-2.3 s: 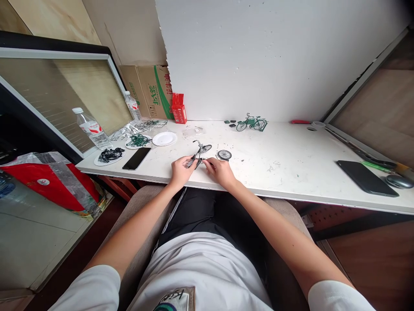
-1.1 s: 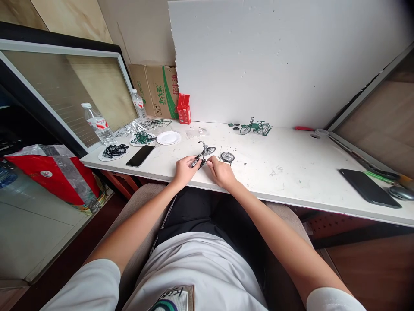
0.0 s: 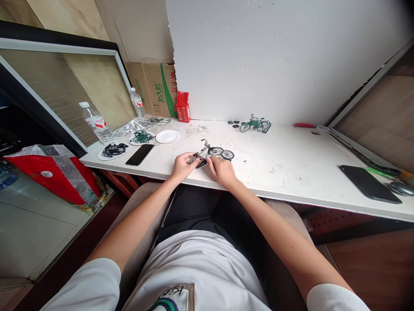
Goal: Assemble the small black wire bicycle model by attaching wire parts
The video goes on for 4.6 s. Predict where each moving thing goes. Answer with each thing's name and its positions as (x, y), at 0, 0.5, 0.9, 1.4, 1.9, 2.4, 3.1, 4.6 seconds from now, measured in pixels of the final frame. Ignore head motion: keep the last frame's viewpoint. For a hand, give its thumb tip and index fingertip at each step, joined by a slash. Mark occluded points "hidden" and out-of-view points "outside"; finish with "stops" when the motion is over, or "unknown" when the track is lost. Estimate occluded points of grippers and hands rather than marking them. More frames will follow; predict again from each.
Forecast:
left hand: (202, 159)/(200, 157) (201, 158)/(199, 155) (202, 161)/(201, 156) (202, 162)/(199, 155) (204, 166)/(203, 156) (206, 167)/(203, 162) (205, 166)/(202, 162) (200, 158)/(197, 159)
right hand: (208, 159)/(210, 166) (208, 160)/(209, 165) (209, 158)/(209, 163) (208, 159)/(210, 164) (204, 167)/(214, 165) (205, 166)/(218, 162) unknown

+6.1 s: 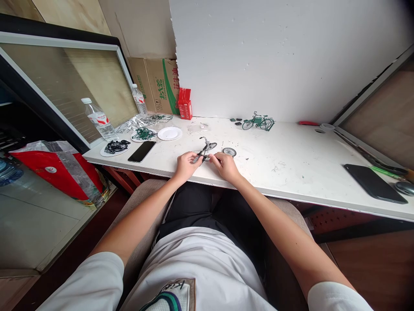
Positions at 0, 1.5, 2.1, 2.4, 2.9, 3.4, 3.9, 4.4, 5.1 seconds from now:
right hand: (210, 155)/(210, 164) (209, 159)/(210, 159) (211, 160)/(209, 153) stops

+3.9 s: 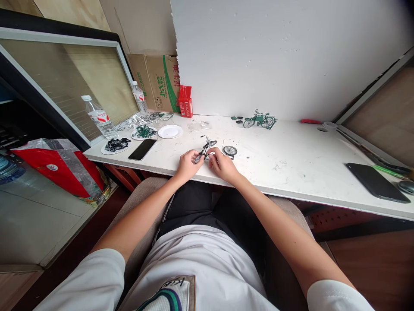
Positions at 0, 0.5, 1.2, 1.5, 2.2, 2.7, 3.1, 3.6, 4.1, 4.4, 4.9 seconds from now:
right hand: (210, 156)/(207, 153) (210, 157)/(207, 154) (210, 158)/(208, 153) (211, 155)/(210, 154) (213, 154)/(211, 152) (212, 155)/(209, 154) (211, 155)/(209, 155) (210, 157)/(209, 157) (210, 158)/(208, 161) (209, 158)/(208, 162) (208, 160)/(208, 164)

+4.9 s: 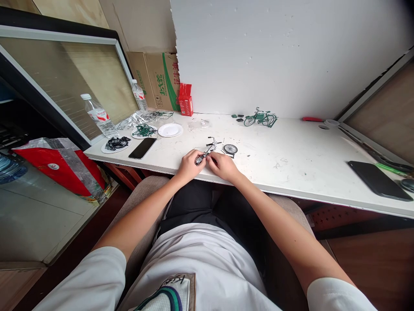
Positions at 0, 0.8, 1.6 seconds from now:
right hand: (208, 159)/(209, 162) (210, 154)/(209, 156) (217, 149)/(212, 149)

